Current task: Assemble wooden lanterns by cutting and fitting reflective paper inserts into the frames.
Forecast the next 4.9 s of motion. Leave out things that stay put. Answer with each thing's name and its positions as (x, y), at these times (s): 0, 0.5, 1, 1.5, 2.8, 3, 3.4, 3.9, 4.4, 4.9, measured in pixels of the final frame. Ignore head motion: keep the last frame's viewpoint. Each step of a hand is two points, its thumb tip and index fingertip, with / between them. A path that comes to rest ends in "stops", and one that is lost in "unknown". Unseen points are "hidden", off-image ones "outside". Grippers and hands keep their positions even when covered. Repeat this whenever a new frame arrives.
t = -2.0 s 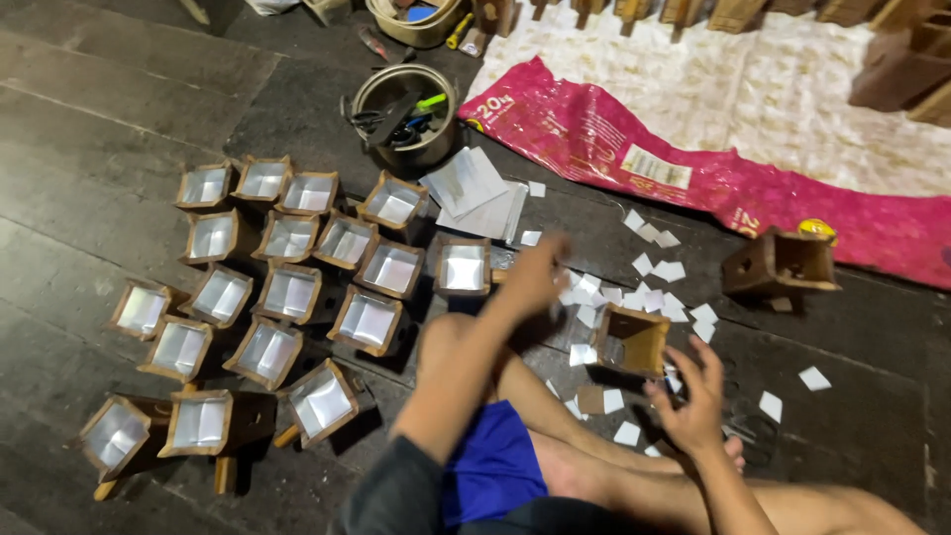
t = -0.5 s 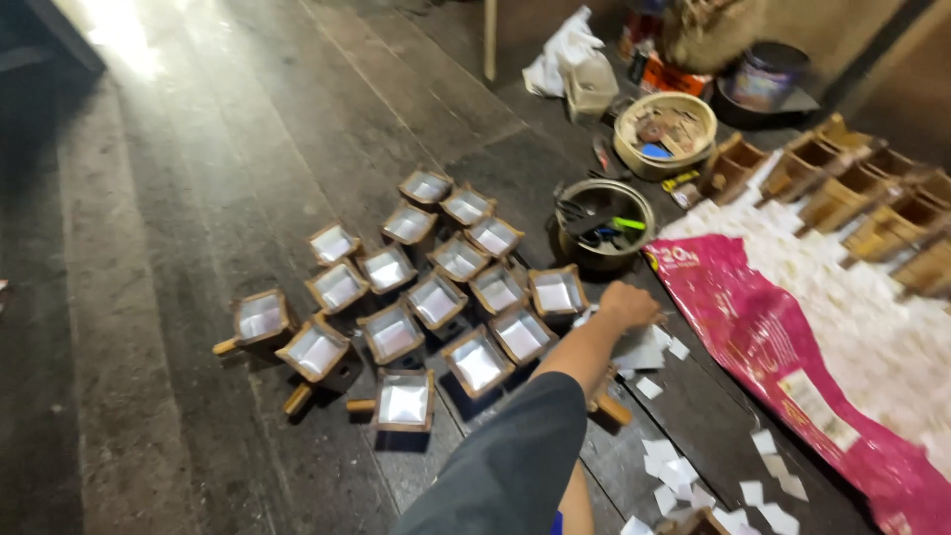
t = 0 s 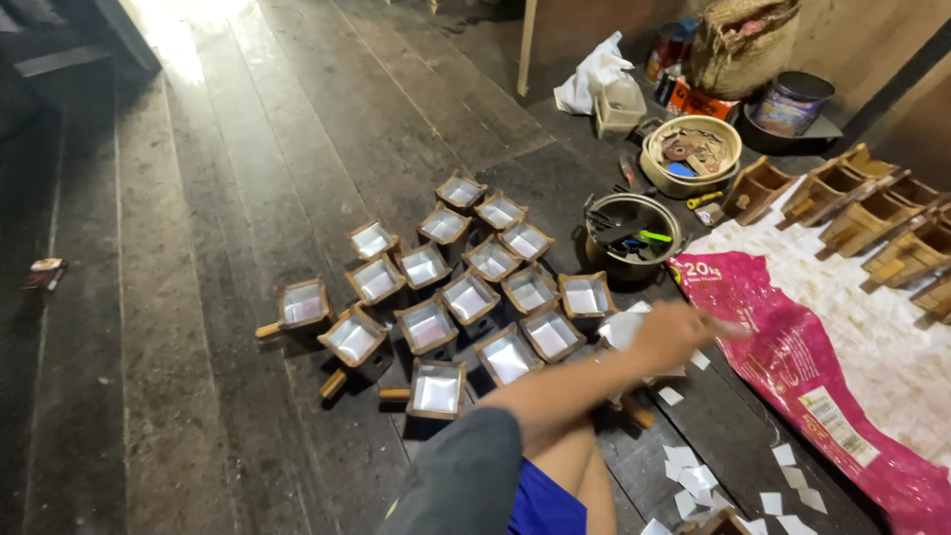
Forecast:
reflective sheet with grid lines: (716, 327) outside outside outside outside outside outside outside outside outside
left hand: (711, 335)/(725, 341) outside outside outside/(625, 520) (692, 529)/(692, 516) outside/(697, 520) (691, 523)/(696, 521) (632, 429)/(711, 462) outside/(702, 518) outside/(701, 521)

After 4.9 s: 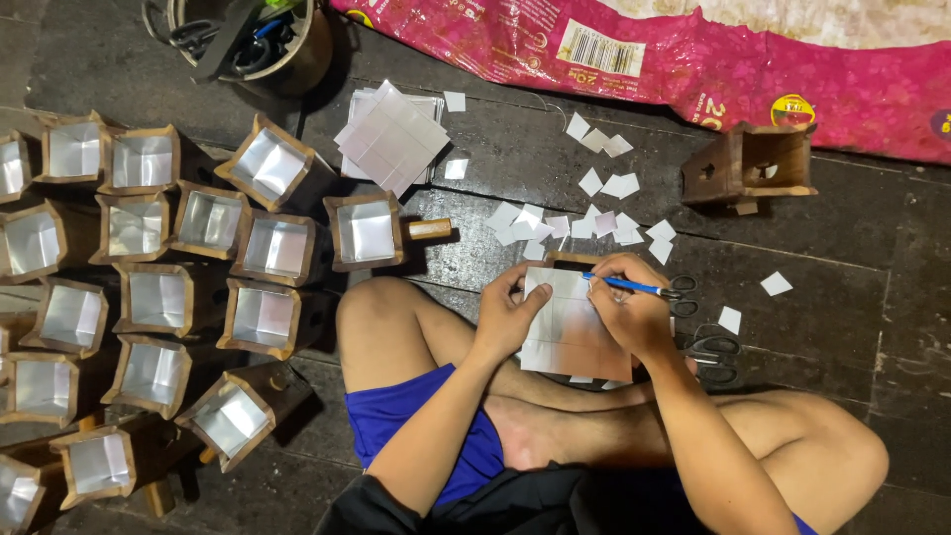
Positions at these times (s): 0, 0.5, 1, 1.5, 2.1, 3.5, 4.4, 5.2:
blue pen: (636, 287) (636, 282) (674, 310) stops
right hand: (594, 278)/(598, 280) (594, 275)/(593, 274) (631, 290)/(643, 294) (625, 297)/(633, 301) stops

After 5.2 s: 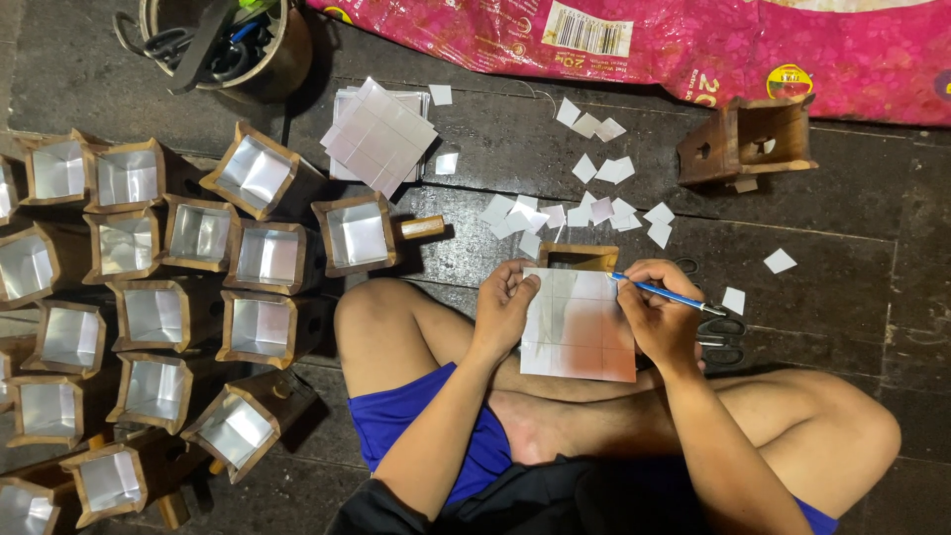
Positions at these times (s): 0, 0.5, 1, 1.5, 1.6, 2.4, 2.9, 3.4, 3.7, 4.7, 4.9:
blue pen: (669, 294) (669, 294) (669, 294) (669, 294) (670, 292) (670, 291) (671, 292) (666, 290) (672, 290) (653, 288) (604, 281)
right hand: (623, 280)/(632, 285) (624, 280)/(633, 285) (624, 280)/(633, 285) (625, 280)/(633, 284) (625, 281)/(632, 284) (626, 279)/(635, 281) (626, 280)/(633, 280) (624, 279)/(633, 279) (619, 284)/(627, 284) (602, 268)/(613, 273) (564, 274)/(572, 273)

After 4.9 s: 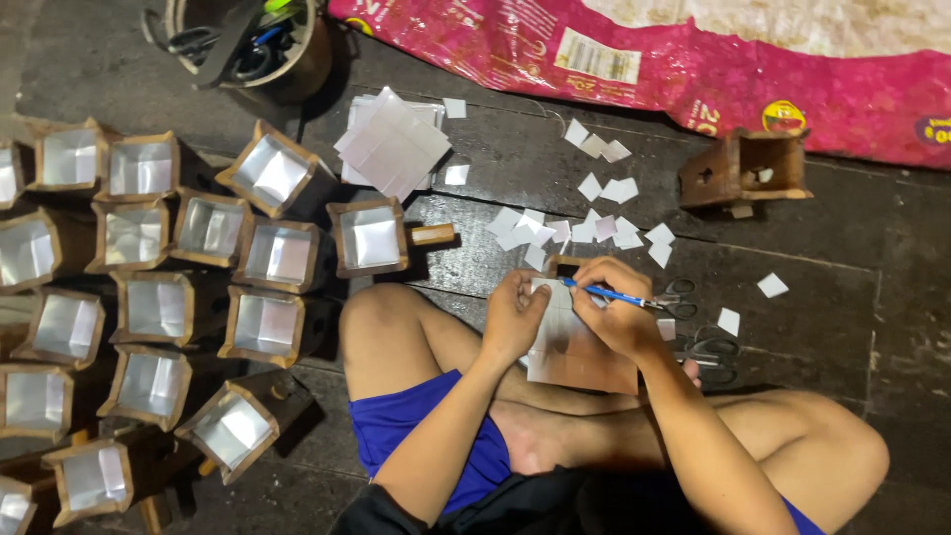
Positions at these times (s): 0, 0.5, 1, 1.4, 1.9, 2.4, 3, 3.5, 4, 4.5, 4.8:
reflective sheet with grid lines: (582, 334) (581, 336) (582, 336) (582, 337) (582, 335) (583, 336) (582, 334) (584, 335) (595, 299) (594, 255) (593, 256)
blue pen: (612, 294) (611, 294) (612, 293) (611, 292) (612, 293) (611, 290) (612, 292) (703, 329) (686, 357) (683, 319) (686, 319)
left hand: (545, 291)/(543, 282) (543, 289)/(543, 282) (543, 288)/(543, 281) (544, 289)/(544, 281) (543, 288)/(543, 281) (544, 288)/(544, 280) (544, 288)/(544, 280) (544, 290)/(543, 281) (533, 280)/(531, 261) (540, 294)/(536, 280) (548, 298)/(542, 285)
right hand: (573, 286)/(581, 286) (570, 285)/(577, 287) (567, 288)/(577, 289) (569, 288)/(578, 288) (567, 287)/(577, 287) (566, 287)/(577, 286) (568, 287)/(576, 287) (650, 298)/(652, 295) (626, 338)/(632, 359) (619, 307)/(619, 315) (617, 307)/(617, 316)

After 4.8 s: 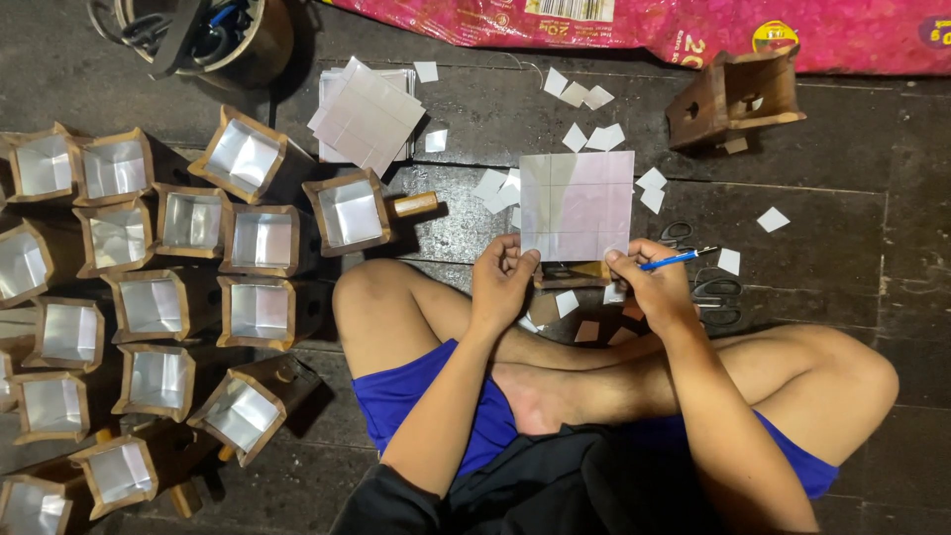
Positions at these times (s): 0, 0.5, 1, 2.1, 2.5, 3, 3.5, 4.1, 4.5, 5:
blue pen: (676, 259) (677, 258) (678, 258) (681, 262) (690, 288) (656, 296) stops
right hand: (605, 256)/(606, 265) (603, 254)/(608, 268) (608, 250)/(611, 265) (611, 252)/(617, 256) (644, 252)/(652, 255) (607, 268)/(621, 274) stops

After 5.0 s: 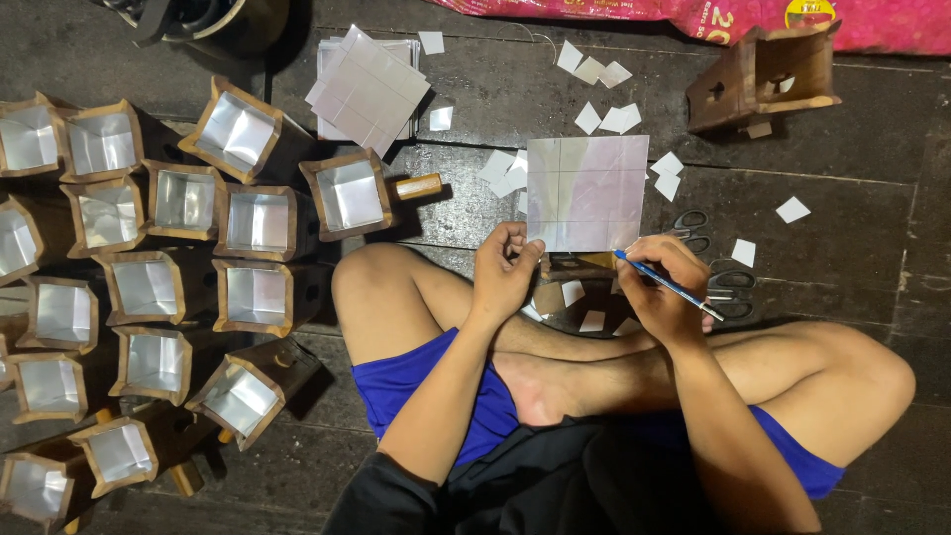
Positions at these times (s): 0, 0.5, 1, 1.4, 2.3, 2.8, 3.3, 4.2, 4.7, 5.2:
blue pen: (669, 285) (669, 286) (670, 286) (670, 287) (670, 286) (670, 284) (670, 287) (670, 285) (672, 285) (623, 273)
right hand: (621, 256)/(631, 266) (619, 255)/(630, 265) (619, 256)/(631, 266) (620, 257)/(632, 267) (621, 255)/(632, 265) (620, 254)/(630, 264) (622, 256)/(632, 265) (623, 255)/(631, 264) (623, 258)/(633, 265) (569, 249)/(578, 257)

